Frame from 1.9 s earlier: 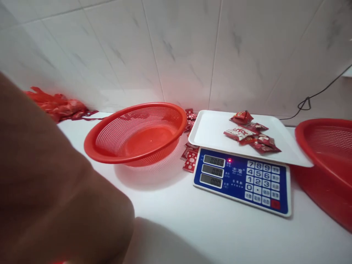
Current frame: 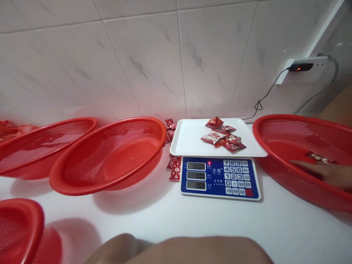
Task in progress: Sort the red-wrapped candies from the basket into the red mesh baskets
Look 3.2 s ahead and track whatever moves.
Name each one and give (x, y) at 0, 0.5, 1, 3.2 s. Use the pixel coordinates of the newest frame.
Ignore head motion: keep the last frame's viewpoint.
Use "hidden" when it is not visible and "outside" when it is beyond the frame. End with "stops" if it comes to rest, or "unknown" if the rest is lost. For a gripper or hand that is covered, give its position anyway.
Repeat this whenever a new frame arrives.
red-wrapped candy: (320, 158) (294, 159) (217, 126) (217, 129)

